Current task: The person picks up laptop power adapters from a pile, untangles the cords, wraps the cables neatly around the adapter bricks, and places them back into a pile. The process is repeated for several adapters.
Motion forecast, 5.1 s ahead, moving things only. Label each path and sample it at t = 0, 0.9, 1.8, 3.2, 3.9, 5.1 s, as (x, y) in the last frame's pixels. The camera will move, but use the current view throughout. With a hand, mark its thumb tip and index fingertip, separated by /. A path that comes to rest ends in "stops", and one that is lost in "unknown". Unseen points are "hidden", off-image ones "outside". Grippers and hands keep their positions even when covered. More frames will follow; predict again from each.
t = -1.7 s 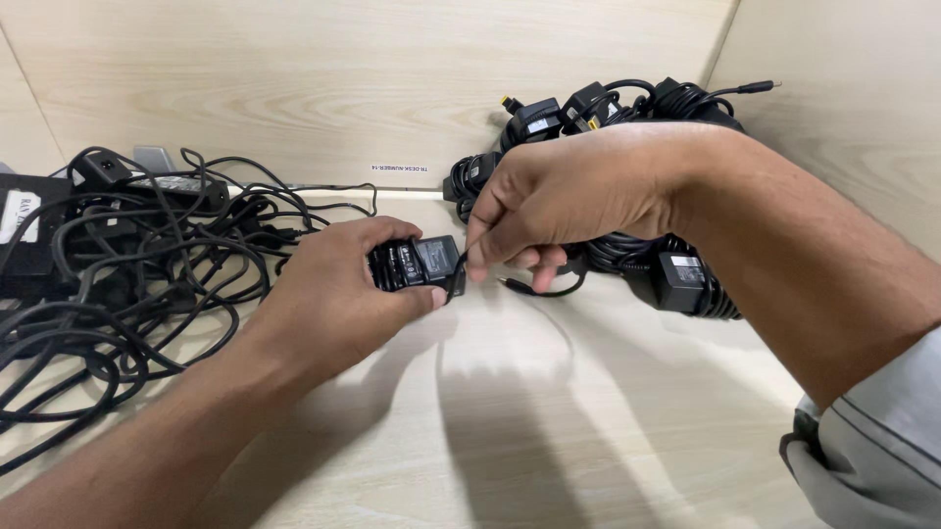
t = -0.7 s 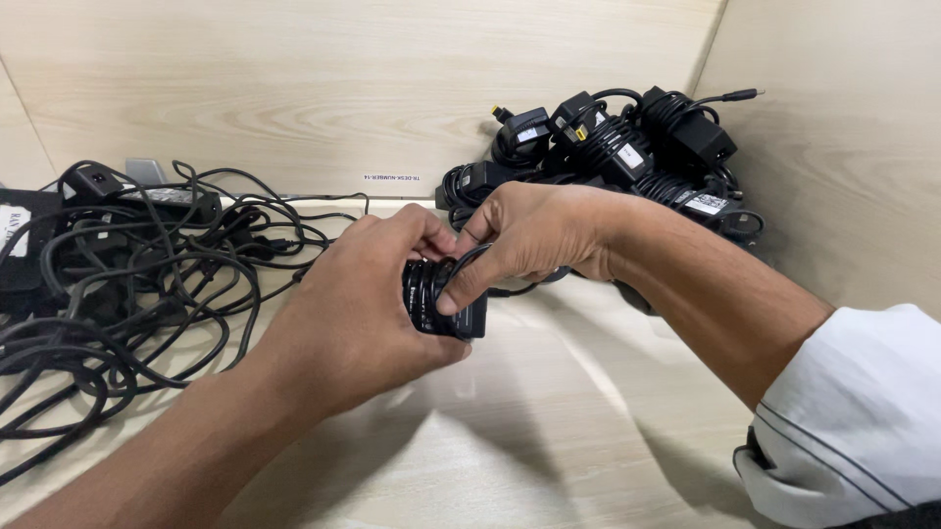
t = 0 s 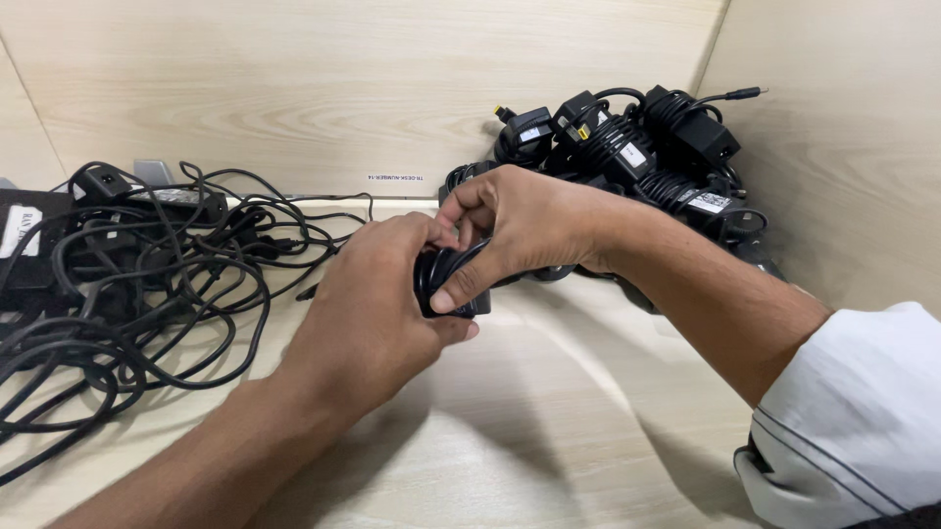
black power adapter with coiled cord and barrel plug: (444, 284) (456, 300) (433, 298) (390, 265) (386, 268) (402, 281)
left hand: (481, 326)/(446, 250) (511, 341)/(439, 314) (469, 352)/(428, 275) (401, 297)/(359, 195) (414, 292)/(364, 242) (377, 238)/(368, 259)
right hand: (449, 313)/(455, 262) (459, 256)/(403, 252) (442, 245)/(422, 223) (417, 229)/(415, 227) (433, 244)/(419, 241) (435, 254)/(399, 245)

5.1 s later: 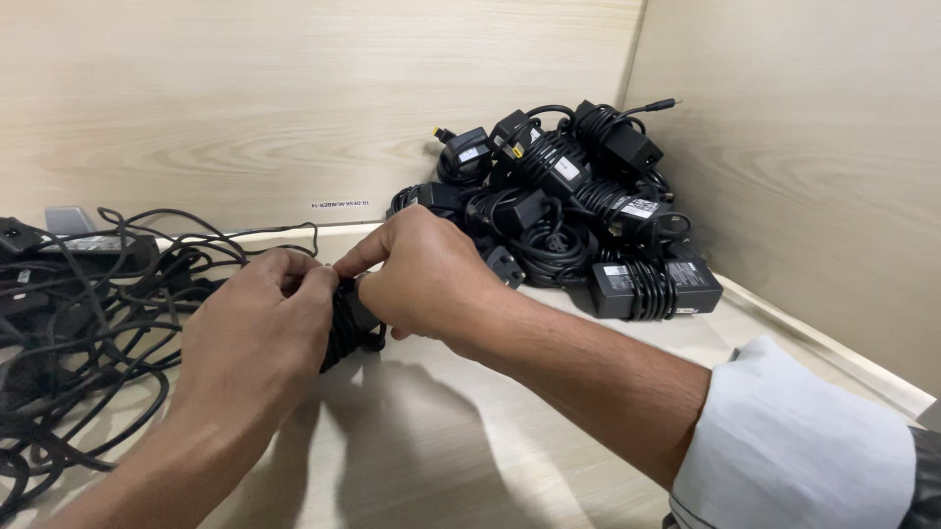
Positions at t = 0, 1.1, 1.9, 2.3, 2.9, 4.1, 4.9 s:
black power adapter with coiled cord and barrel plug: (347, 319) (333, 319) (330, 328) (315, 330) (309, 345) (334, 266) (443, 129)
left hand: (317, 277)/(312, 299) (289, 241)/(279, 265) (281, 230)/(285, 250) (261, 241)/(270, 257) (273, 251)/(287, 264) (279, 243)/(282, 252) (394, 97)/(393, 109)
right hand: (378, 290)/(341, 283) (338, 258)/(352, 313) (348, 265)/(368, 322) (358, 268)/(338, 290) (353, 282)/(344, 304) (320, 253)/(347, 220) (414, 160)/(455, 97)

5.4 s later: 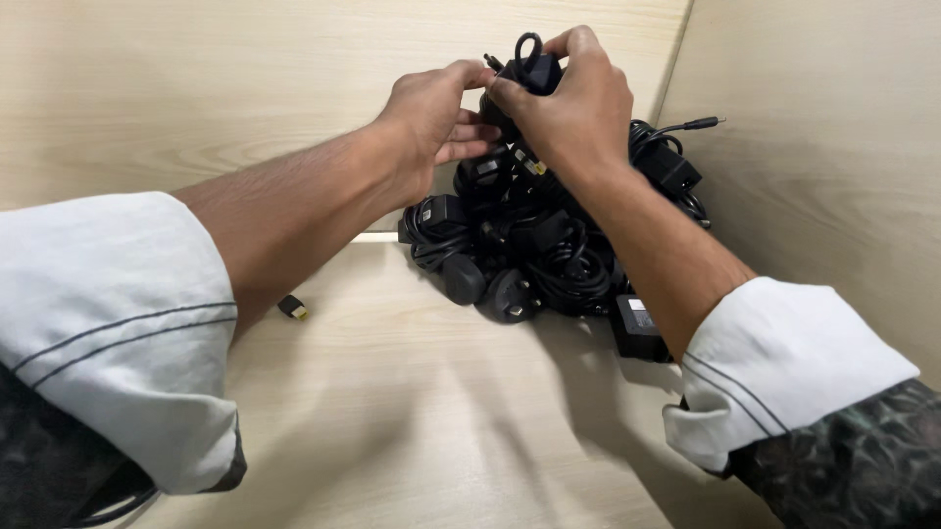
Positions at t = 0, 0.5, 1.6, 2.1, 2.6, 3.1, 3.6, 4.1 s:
black power adapter with coiled cord and barrel plug: (520, 88) (539, 122) (512, 150) stops
black power adapter with white label and yellow-tipped cord: (11, 253) (11, 253) (11, 253) outside outside outside outside outside
left hand: (481, 74)/(491, 86) (503, 81)/(509, 120) (235, 333)/(227, 297) (237, 347)/(236, 326) (240, 334)/(181, 271) (116, 255)/(94, 235) (305, 261)/(302, 256) (299, 334)/(302, 297)
right hand: (491, 85)/(545, 63) (524, 95)/(584, 58) (252, 295)/(263, 263) (279, 343)/(281, 318) (359, 214)/(351, 249) (355, 325)/(393, 356) (331, 281)/(338, 286) (450, 220)/(454, 251)

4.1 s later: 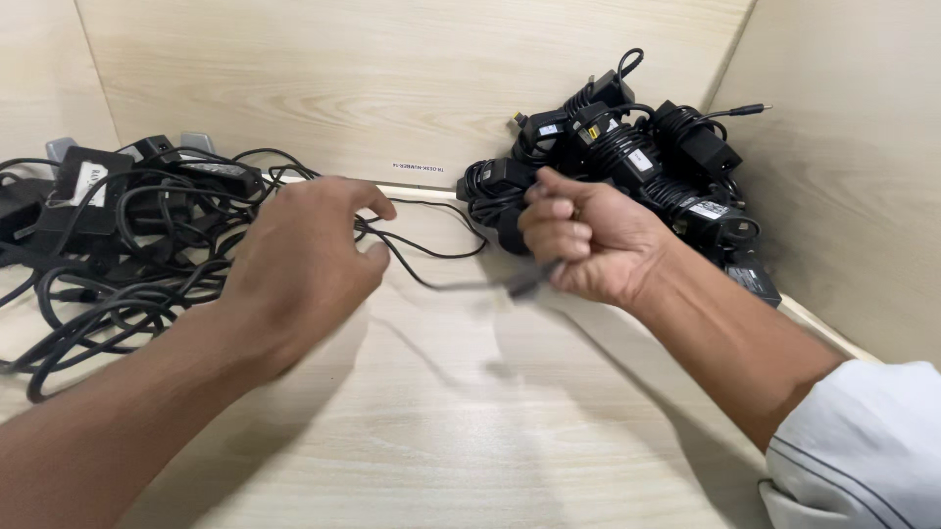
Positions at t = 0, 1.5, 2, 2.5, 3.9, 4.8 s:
black power adapter with white label and yellow-tipped cord: (150, 154) (136, 132) (90, 120) (199, 183) (471, 192) (517, 245)
left hand: (382, 243)/(384, 212) (330, 162)/(374, 171) (421, 235)/(428, 283) (437, 267)/(443, 305) (452, 257)/(465, 245) (325, 122)/(340, 161)
right hand: (530, 153)/(534, 181) (547, 127)/(548, 194) (456, 180)/(444, 223) (422, 195)/(396, 210) (455, 181)/(472, 240) (482, 222)/(535, 263)

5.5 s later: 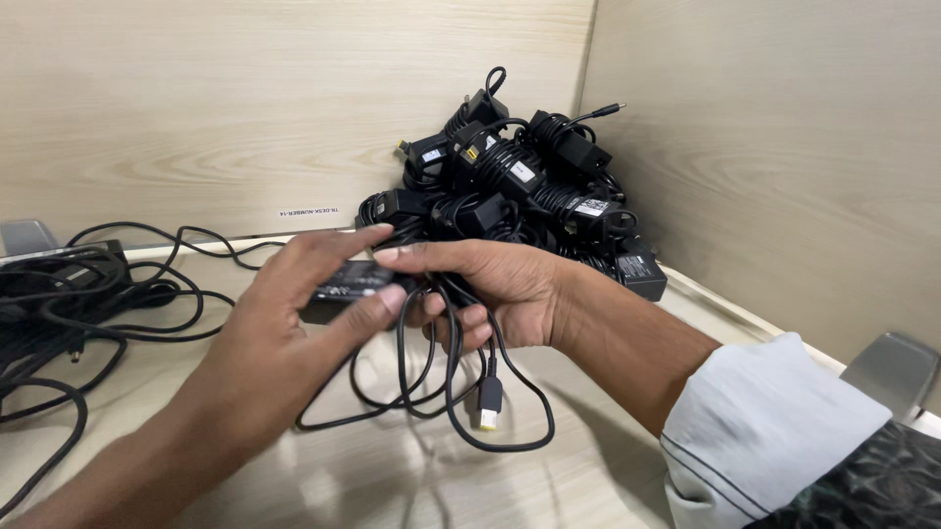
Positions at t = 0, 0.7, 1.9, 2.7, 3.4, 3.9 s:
black power adapter with white label and yellow-tipped cord: (353, 289) (249, 303) (273, 335) (299, 332) (291, 295) (278, 290)
left hand: (385, 297)/(382, 243) (242, 223)/(251, 247) (256, 279)/(292, 278) (312, 299)/(352, 325) (255, 281)/(296, 293) (212, 260)/(242, 302)
right hand: (390, 252)/(414, 292) (402, 227)/(409, 304) (251, 447)/(257, 271) (306, 361)/(293, 322) (290, 308)/(332, 368) (276, 362)/(321, 412)

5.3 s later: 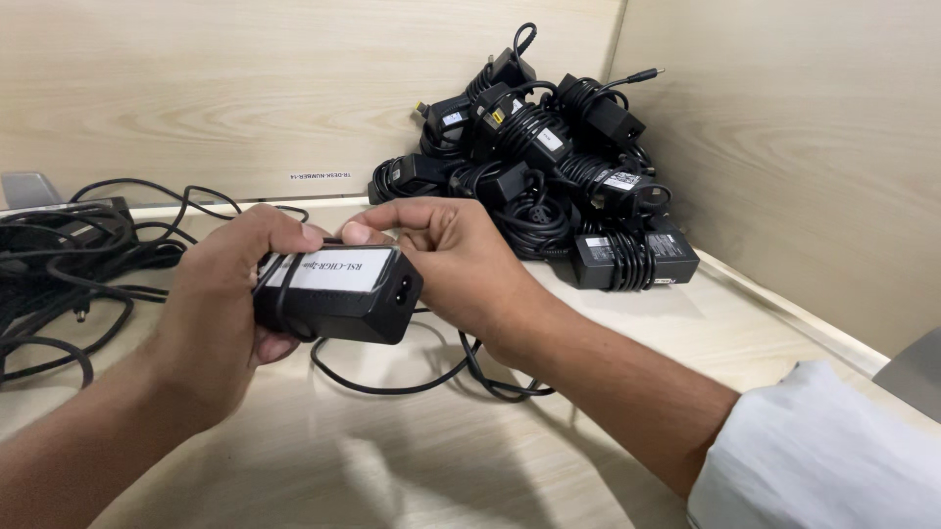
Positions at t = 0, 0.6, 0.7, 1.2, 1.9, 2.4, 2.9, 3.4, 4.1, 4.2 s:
black power adapter with white label and yellow-tipped cord: (338, 292) (291, 256) (300, 260) (311, 265) (298, 259) (329, 330) (308, 265) (259, 240) (321, 301) (328, 308)
left hand: (287, 234)/(317, 264) (228, 226)/(258, 247) (228, 229)/(249, 249) (252, 225)/(280, 269) (253, 196)/(254, 247) (331, 256)/(332, 301) (276, 220)/(311, 248) (208, 216)/(233, 236) (327, 255)/(314, 286) (345, 271)/(330, 301)
right hand: (347, 234)/(341, 239) (272, 336)/(317, 351) (279, 283)/(357, 358) (294, 288)/(344, 369) (284, 336)/(286, 363) (378, 258)/(379, 273) (360, 254)/(359, 285) (336, 357)/(298, 337) (370, 272)/(380, 306) (377, 275)/(389, 314)

